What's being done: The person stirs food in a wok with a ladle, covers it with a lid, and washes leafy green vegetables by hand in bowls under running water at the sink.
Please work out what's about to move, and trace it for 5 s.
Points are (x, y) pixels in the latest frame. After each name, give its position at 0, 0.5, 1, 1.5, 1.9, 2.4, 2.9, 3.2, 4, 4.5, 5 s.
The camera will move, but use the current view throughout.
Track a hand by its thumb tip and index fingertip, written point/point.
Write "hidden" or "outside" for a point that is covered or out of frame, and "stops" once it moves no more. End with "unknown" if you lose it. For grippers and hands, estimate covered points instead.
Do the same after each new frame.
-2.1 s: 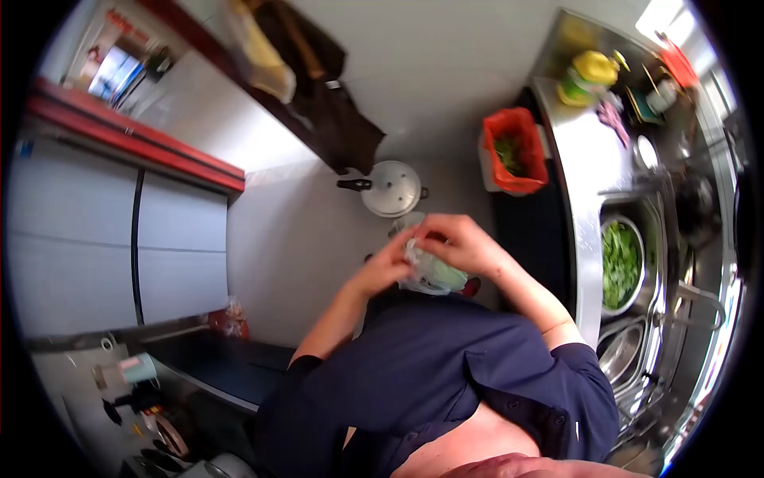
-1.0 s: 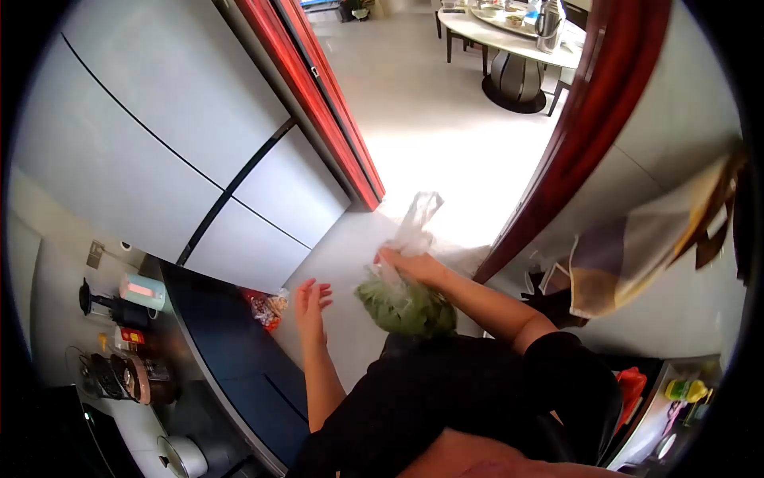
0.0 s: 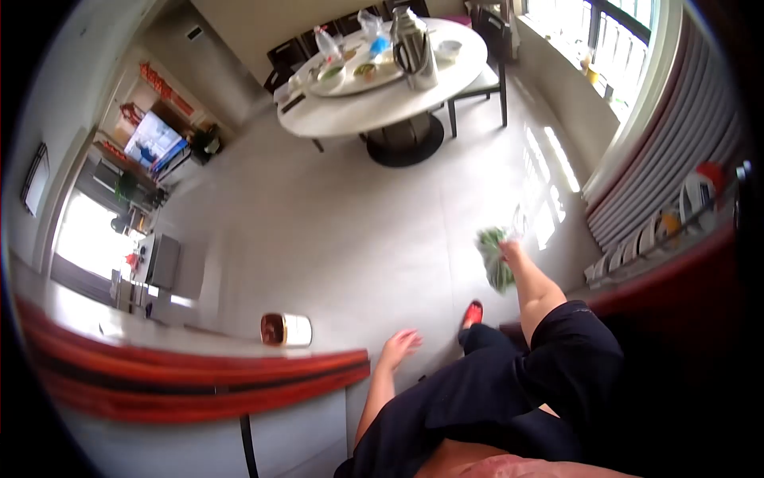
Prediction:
clear plastic bag of greens: (497, 256) (529, 227) (499, 58) (451, 29) (449, 29) (453, 33) (453, 33) hidden hidden hidden hidden
left hand: (413, 335)/(417, 332) (379, 303)/(383, 306) (359, 150)/(361, 153) (427, 205)/(430, 209) (444, 192)/(446, 198) (499, 272)/(503, 271) (451, 326)/(453, 325) (485, 357)/(485, 354) (507, 477)/(506, 473) (542, 444)/(539, 443) (610, 457)/(608, 457)
right hand: (498, 241)/(500, 244) (543, 218)/(542, 221) (515, 53)/(518, 54) (457, 17)/(461, 18) (461, 31)/(462, 22) (483, 108)/(486, 110) (408, 177)/(414, 179) (348, 313)/(349, 310) (364, 440)/(365, 435) outside unknown

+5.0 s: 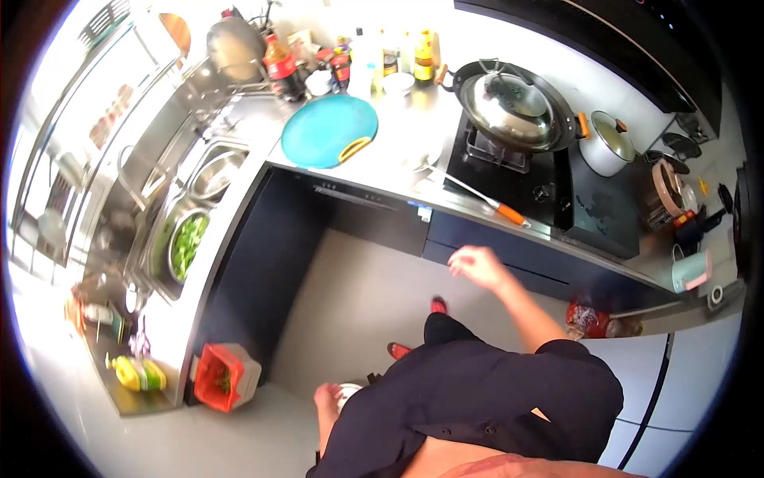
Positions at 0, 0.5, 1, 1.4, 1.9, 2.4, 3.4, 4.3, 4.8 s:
steel and glass wok lid: (510, 109) (510, 108) (530, 77) (543, 79) (527, 100) (486, 62) (324, 112) (291, 164) (290, 167)
long metal ladle with wooden handle: (466, 188) (466, 188) (466, 188) (466, 188) (466, 188) (466, 188) (458, 188) (577, 136) (563, 143)
left hand: (327, 382)/(330, 382) (338, 312)/(342, 314) (328, 276)/(332, 279) (335, 273)/(337, 276) (315, 255)/(317, 257) (348, 90)/(347, 91) (289, 85)/(292, 74) (260, 152)/(252, 144) (262, 154)/(253, 145)
right hand: (458, 265)/(453, 264) (517, 69)/(524, 66) (549, 35)/(551, 30) (557, 38)/(560, 29) (526, 59)/(528, 52) (477, 32)/(479, 20) (502, 185)/(506, 172) (624, 157)/(625, 142) (601, 155)/(602, 146)

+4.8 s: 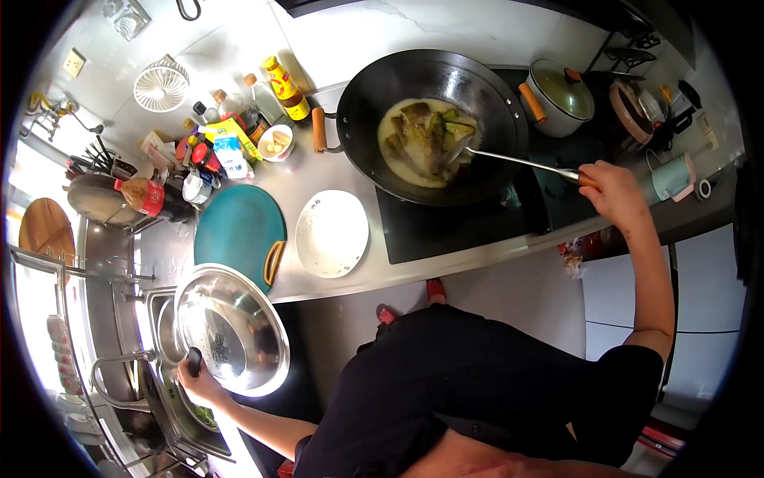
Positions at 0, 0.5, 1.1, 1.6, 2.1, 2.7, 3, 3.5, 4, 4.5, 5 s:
steel and glass wok lid: (230, 330) (235, 330) (250, 345) (252, 330) (250, 333) (254, 341) (254, 343) (258, 337) (255, 343) (251, 328) (248, 314)
long metal ladle with wooden handle: (521, 161) (511, 128) (502, 124) (545, 163) (507, 162) (480, 116) (492, 122) (469, 137) (496, 146) (483, 131) (543, 126)
cooked green vegetable pieces: (426, 141) (421, 135) (429, 141) (430, 143) (421, 133) (421, 137) (427, 150) (436, 152) (429, 150) (435, 147) (443, 145)
left hand: (201, 362)/(188, 361) (205, 363)/(192, 362) (218, 369)/(207, 370) (218, 353)/(205, 354) (218, 356)/(205, 356) (222, 364)/(209, 364) (224, 369)/(212, 366) (227, 362)/(214, 359) (226, 366)/(212, 363) (218, 355)/(204, 352) (210, 345)/(195, 339)
right hand: (586, 189)/(586, 175) (588, 163)/(589, 143) (573, 154)/(573, 136) (623, 198)/(623, 177) (574, 189)/(577, 180) (533, 149)/(541, 148) (557, 156)/(559, 144) (545, 168)/(539, 149) (570, 175)/(566, 155) (552, 164)/(550, 144) (614, 156)/(606, 137)

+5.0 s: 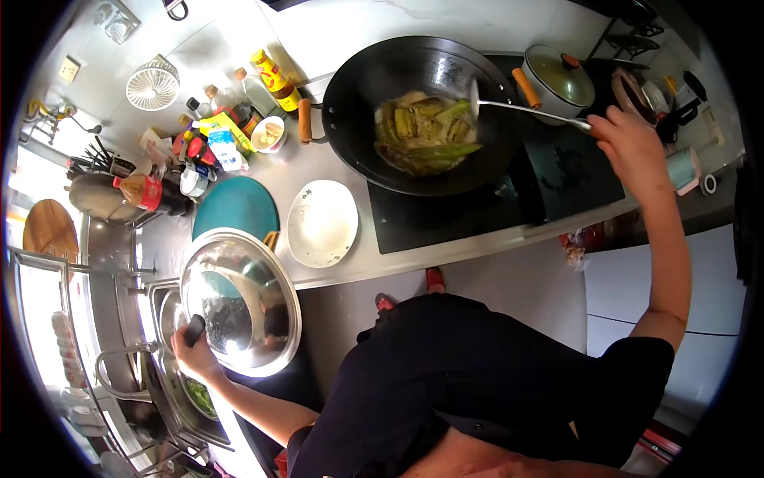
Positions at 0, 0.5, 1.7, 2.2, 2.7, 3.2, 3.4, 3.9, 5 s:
steel and glass wok lid: (240, 304) (245, 306) (247, 298) (267, 193) (428, 107) (433, 118) (421, 119) stops
long metal ladle with wooden handle: (532, 111) (510, 78) (490, 160) (476, 115) (561, 91) (549, 97) (486, 106) (398, 229) hidden
cooked green vegetable pieces: (425, 133) (425, 133) (424, 120) (430, 130) (436, 103) hidden hidden hidden hidden
left hand: (202, 334)/(188, 329) (206, 333)/(193, 328) (204, 324)/(192, 316) (185, 203)/(168, 187) (405, 64)/(399, 46) (406, 82)/(406, 64) (311, 79)/(306, 53) (254, 351)/(251, 349) (253, 434)/(252, 434)
right hand: (609, 143)/(600, 123) (584, 116)/(580, 98) (574, 189)/(568, 178) (537, 147)/(535, 137) (606, 177)/(594, 169) (599, 192)/(588, 177) (561, 219)/(555, 194) (473, 240)/(463, 226) (205, 373)/(195, 371)

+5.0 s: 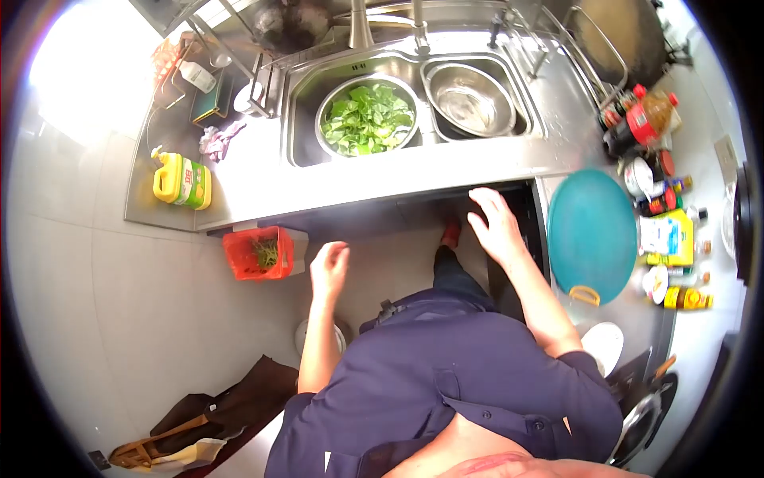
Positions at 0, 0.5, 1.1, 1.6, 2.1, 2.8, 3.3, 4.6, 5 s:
pile of leafy greens: (366, 119) (363, 117) (368, 124) (365, 123) (359, 121) (363, 123) (371, 128) (371, 125) (345, 99)
left hand: (345, 250)/(344, 245) (336, 171)/(337, 169) (358, 138)/(358, 129) (352, 137)/(345, 129) (360, 110)/(357, 111) (368, 127)/(362, 118) (344, 127)/(350, 125) (352, 129)/(353, 135) (331, 91)/(337, 83)
right hand: (474, 216)/(475, 196) (384, 133)/(378, 122) (392, 124)/(390, 124) (389, 109)/(386, 102) (369, 116)/(365, 114) (378, 128)/(375, 122) (389, 116)/(390, 111) (385, 113)/(391, 112) (364, 89)/(365, 87)

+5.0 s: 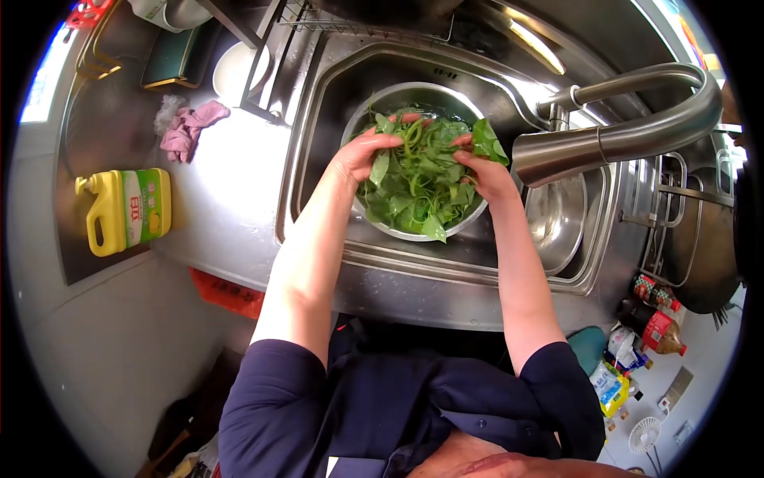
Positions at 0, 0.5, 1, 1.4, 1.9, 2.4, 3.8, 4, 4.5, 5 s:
left hand: (402, 141)/(415, 119) (391, 162)/(397, 141) (414, 162)/(409, 156) (408, 145)/(411, 143) (391, 186)/(393, 165) (397, 178)/(391, 164) (406, 167)/(407, 147) (401, 152)/(397, 143) (406, 145)/(407, 139) (410, 152)/(417, 149)
right hand: (455, 156)/(455, 150) (433, 159)/(438, 145) (424, 170)/(426, 166) (447, 144)/(448, 151) (430, 169)/(425, 156) (447, 155)/(449, 155) (414, 172)/(413, 154) (442, 155)/(444, 149) (435, 144)/(447, 127) (421, 166)/(419, 156)

